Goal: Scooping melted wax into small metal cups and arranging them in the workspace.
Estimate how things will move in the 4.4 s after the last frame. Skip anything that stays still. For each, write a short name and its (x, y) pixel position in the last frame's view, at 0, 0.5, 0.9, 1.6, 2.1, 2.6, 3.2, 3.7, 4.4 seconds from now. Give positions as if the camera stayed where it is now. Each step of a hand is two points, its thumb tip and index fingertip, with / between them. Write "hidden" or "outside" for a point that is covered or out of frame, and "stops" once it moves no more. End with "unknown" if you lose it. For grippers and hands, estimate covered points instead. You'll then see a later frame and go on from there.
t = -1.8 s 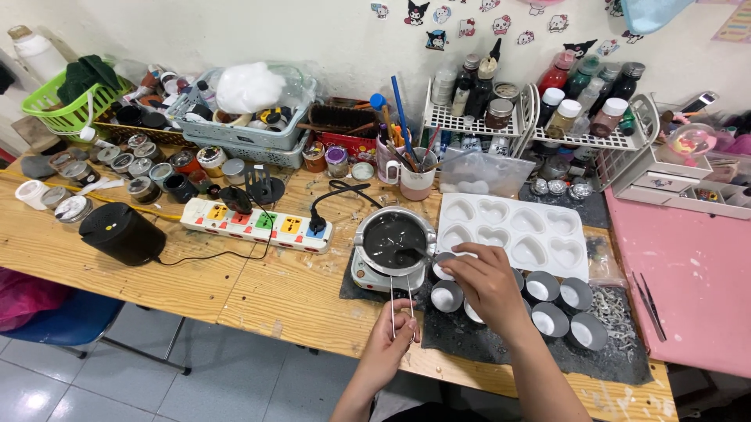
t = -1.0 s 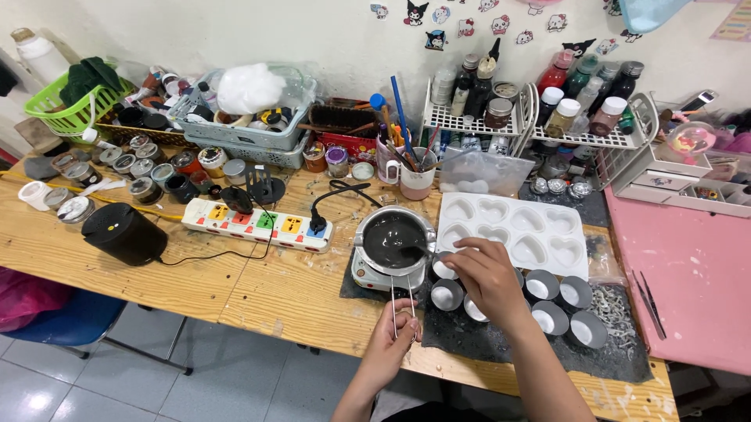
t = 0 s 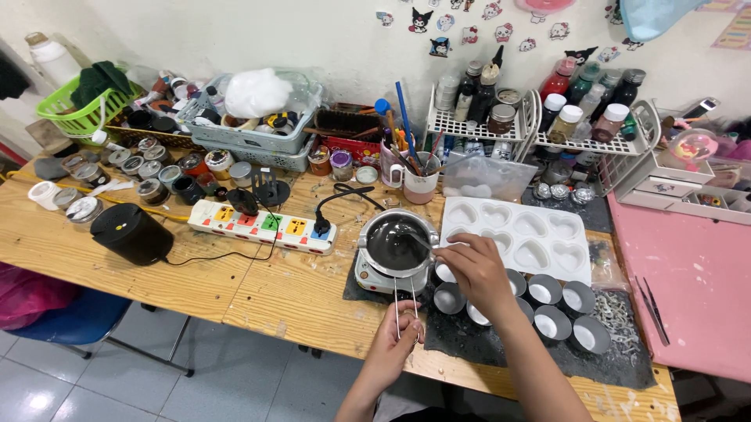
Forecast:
metal spoon: (422, 244) (427, 264) (409, 251) (413, 252) (429, 245) (424, 257) (433, 253) (441, 238) (437, 256)
right hand: (443, 263)/(438, 252) (450, 283)/(448, 271) (432, 270)/(424, 255) (436, 271)/(428, 256) (450, 264)/(445, 254) (448, 259)/(444, 254) (453, 245)/(443, 247) (474, 246)/(467, 240) (455, 251)/(444, 252)

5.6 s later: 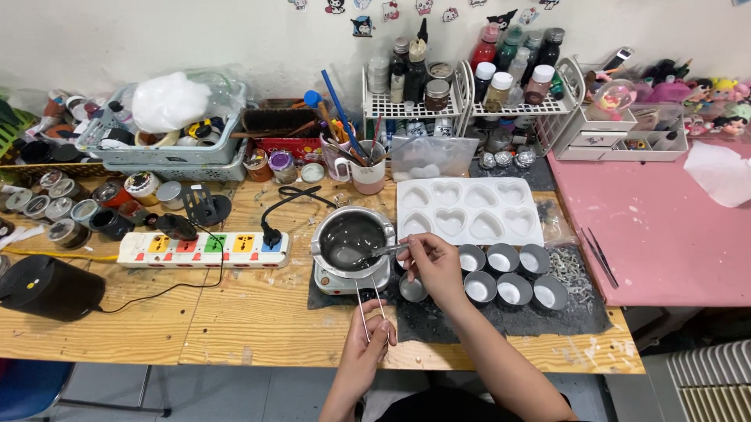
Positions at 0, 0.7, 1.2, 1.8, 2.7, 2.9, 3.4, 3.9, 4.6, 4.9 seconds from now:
metal spoon: (387, 250) (383, 238) (389, 252) (384, 235) (376, 250) (367, 241) (374, 257) (360, 258) (363, 259) (379, 244)
right hand: (411, 240)/(402, 244) (402, 253)/(397, 243) (406, 245)/(396, 247) (411, 245)/(404, 237) (397, 276)/(391, 262) (389, 267)/(380, 252) (397, 280)/(389, 268) (387, 279)/(375, 267) (389, 280)/(377, 267) (401, 265)/(398, 253)

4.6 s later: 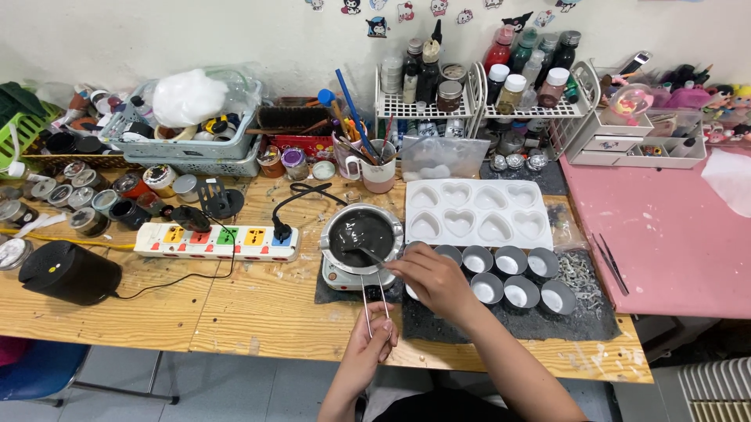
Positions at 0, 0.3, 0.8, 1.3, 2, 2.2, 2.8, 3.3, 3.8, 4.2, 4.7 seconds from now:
metal spoon: (373, 257) (390, 243) (386, 256) (381, 249) (400, 248) stops
left hand: (389, 323)/(393, 310) (389, 323)/(394, 310) (387, 327)/(392, 313) (392, 330)/(397, 316) (417, 342)/(421, 327) (436, 349)/(441, 336) (495, 265)/(500, 257) (492, 244)/(495, 239) (502, 249)/(498, 237) (504, 277)/(496, 251) (501, 275)/(496, 251)
right hand: (399, 277)/(387, 264) (412, 263)/(409, 251) (414, 273)/(405, 262) (409, 270)/(401, 256) (450, 290)/(456, 246) (509, 266)/(511, 241) (503, 249)/(505, 241) (510, 245)/(506, 238) (516, 261)/(519, 252) (517, 280)/(516, 249) (520, 277)/(521, 249)

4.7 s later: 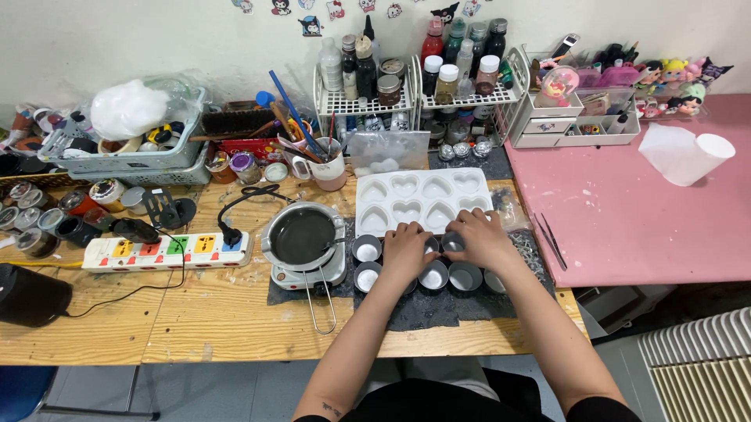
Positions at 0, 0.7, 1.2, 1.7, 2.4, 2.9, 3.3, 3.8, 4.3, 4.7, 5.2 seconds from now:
small metal cup: (452, 243) (469, 227) (453, 240) stops
small metal cup: (465, 275) (465, 275) (465, 275) (467, 273) (461, 269) (463, 267) (461, 265) (466, 264) (468, 263) (473, 260) (481, 248)
left hand: (435, 258)/(429, 235) (438, 257)/(435, 239) (453, 271)/(445, 251) (443, 297)/(443, 286) (472, 319)/(455, 292) (469, 318)/(454, 290) (479, 328)/(460, 294) (485, 326)/(460, 288) (483, 325)/(460, 287) (480, 328)/(459, 287) (490, 307)/(472, 270)
right hand: (450, 257)/(450, 231) (470, 230)/(477, 229) (452, 255)/(453, 245) (473, 295)/(472, 288) (463, 286)/(462, 279) (466, 277)/(465, 275) (453, 281)/(459, 280) (464, 271)/(465, 270) (469, 263)/(472, 263) (478, 258)/(479, 257) (489, 252)/(492, 250)

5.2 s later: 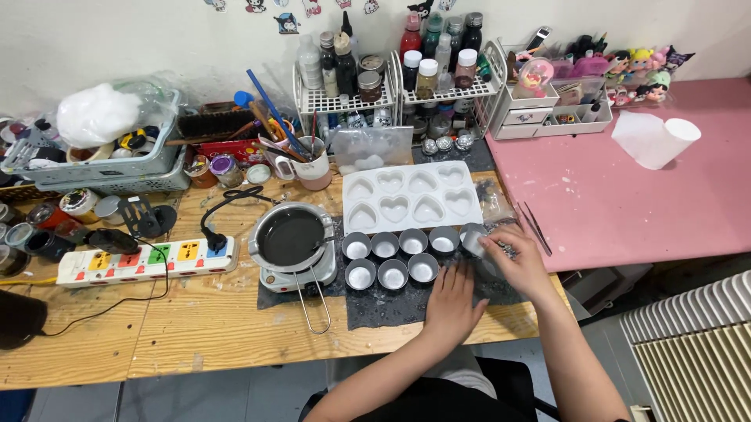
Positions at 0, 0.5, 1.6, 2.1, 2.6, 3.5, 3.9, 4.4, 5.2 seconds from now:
small metal cup: (474, 243) (453, 270) stops
small metal cup: hidden hidden (490, 262) (530, 233) (489, 262) (453, 265) stops
left hand: (486, 301)/(466, 265) (454, 320)/(455, 299) (499, 318)/(481, 284) (497, 320)/(477, 285) (501, 321)/(482, 281) (498, 321)/(490, 289) (498, 323)/(485, 299) (502, 320)/(490, 290) (509, 303)/(479, 266)
right hand: (483, 246)/(485, 243) (453, 289)/(453, 282) (487, 276)/(492, 273) (537, 239)/(535, 242) (489, 281)/(491, 272) (487, 265)/(488, 257) (473, 258)/(477, 256) (514, 251)/(517, 244) (476, 247)/(476, 240)

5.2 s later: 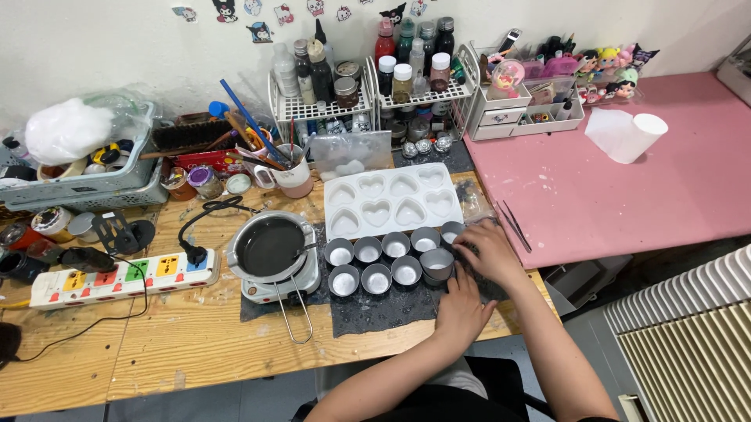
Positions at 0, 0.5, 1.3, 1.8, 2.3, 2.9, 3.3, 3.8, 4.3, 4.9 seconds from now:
small metal cup: (437, 273) (437, 273) (437, 273) (436, 270) (444, 276) (439, 275) (440, 276) (440, 275) (470, 240) (470, 240)
small metal cup: (437, 264) (437, 264) (437, 264) (437, 261) (465, 273) stops
small metal cup: (453, 234) (464, 213) (461, 242) (460, 238) (454, 242) stops
left hand: (494, 302)/(463, 267) (497, 292)/(457, 259) (470, 303)/(464, 290) (443, 282)/(439, 275) (458, 297)/(458, 288) (435, 293)/(432, 285) (435, 298)/(433, 293) (434, 291)/(433, 284) (440, 282)/(431, 258) (456, 295)/(435, 267)
right hand: (459, 248)/(459, 241) (469, 226)/(467, 221) (469, 267)/(465, 257) (464, 256)/(467, 249) (468, 269)/(471, 252) (465, 252)/(467, 240) (442, 252)/(437, 246) (436, 254)/(434, 241) (468, 264)/(474, 222) (464, 263)/(474, 226)

